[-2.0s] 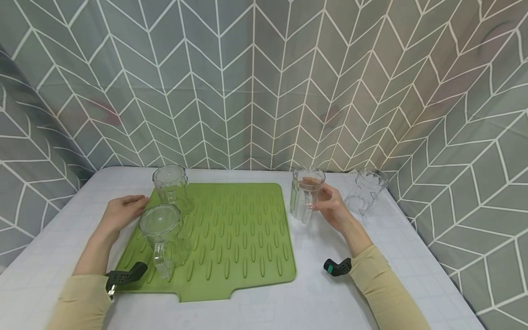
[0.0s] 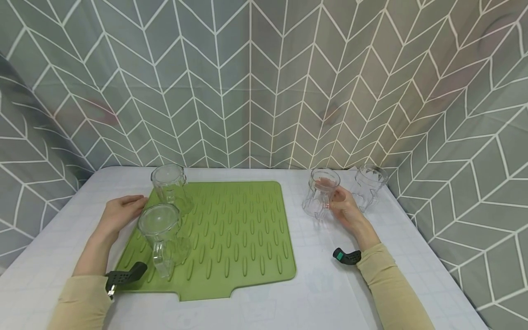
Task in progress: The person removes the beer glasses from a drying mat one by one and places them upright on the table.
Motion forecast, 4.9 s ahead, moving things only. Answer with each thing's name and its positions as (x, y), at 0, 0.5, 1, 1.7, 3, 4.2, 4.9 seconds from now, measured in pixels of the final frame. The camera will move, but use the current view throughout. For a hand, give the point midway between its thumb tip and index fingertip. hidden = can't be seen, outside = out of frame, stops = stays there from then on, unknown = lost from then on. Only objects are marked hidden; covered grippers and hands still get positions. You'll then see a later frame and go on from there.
right hand: (323, 194) (325, 191) (325, 188) (326, 186) (327, 187) (339, 177) (339, 168)

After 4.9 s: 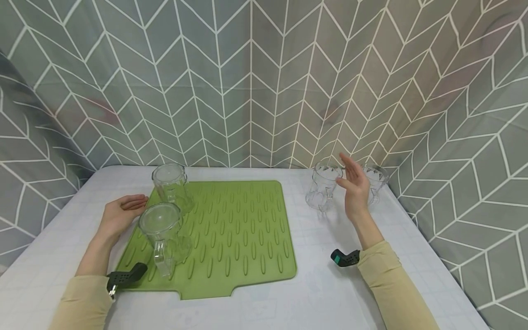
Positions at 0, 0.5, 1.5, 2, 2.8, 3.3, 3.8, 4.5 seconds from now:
right hand: (340, 167) (332, 166) (288, 182) (273, 192) (246, 201) (225, 206) (207, 210) (185, 215)

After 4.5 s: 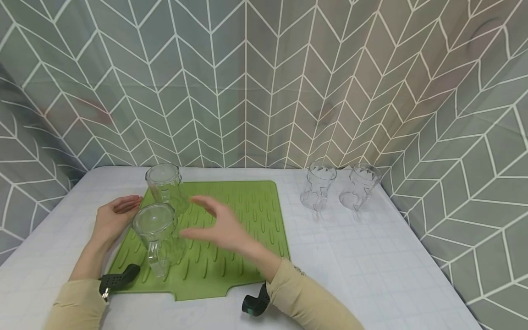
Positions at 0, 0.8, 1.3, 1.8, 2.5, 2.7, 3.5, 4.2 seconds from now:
right hand: (180, 215) (157, 222) (152, 223) (153, 225) (153, 225) (154, 224) (156, 224) (160, 223)

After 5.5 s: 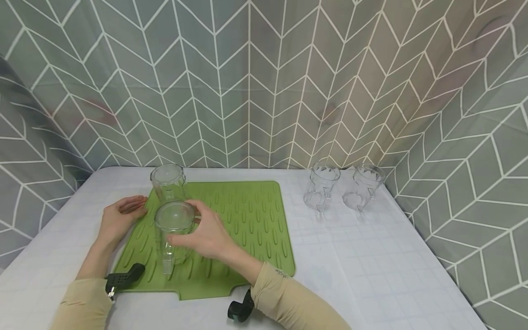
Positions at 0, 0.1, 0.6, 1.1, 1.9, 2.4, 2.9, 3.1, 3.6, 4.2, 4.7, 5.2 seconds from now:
clear glass beer mug: (176, 235) (176, 235) (176, 234) (180, 234) (185, 236) (190, 235) (197, 235) (199, 234) (202, 235) (206, 236) stops
right hand: (171, 222) (171, 222) (173, 223) (178, 224) (187, 228) (197, 228) (207, 228) (208, 230) (216, 233) (221, 236) (222, 239) (223, 241)

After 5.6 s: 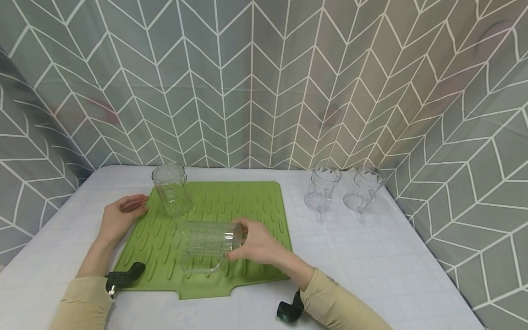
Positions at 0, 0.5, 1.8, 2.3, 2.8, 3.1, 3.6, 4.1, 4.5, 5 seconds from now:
clear glass beer mug: (210, 239) (209, 239) (210, 235) (214, 230) (216, 225) (219, 223) (224, 219) (229, 216) (234, 213) (236, 211)
right hand: (224, 243) (224, 245) (227, 238) (232, 233) (236, 228) (239, 226) (244, 221) (248, 217) (253, 214) (257, 213)

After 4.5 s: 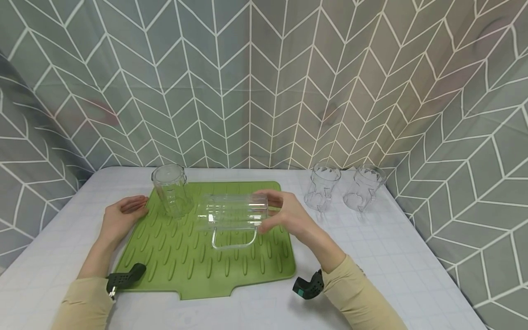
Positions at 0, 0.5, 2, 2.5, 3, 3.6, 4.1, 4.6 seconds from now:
clear glass beer mug: (233, 213) (236, 211) (238, 209) (239, 208) (241, 207) stops
left hand: (140, 203) (140, 203) (130, 181) (133, 170) (160, 172) (197, 189) (216, 210) (220, 214)
right hand: (253, 214) (256, 213) (258, 210) (259, 209) (262, 208) stops

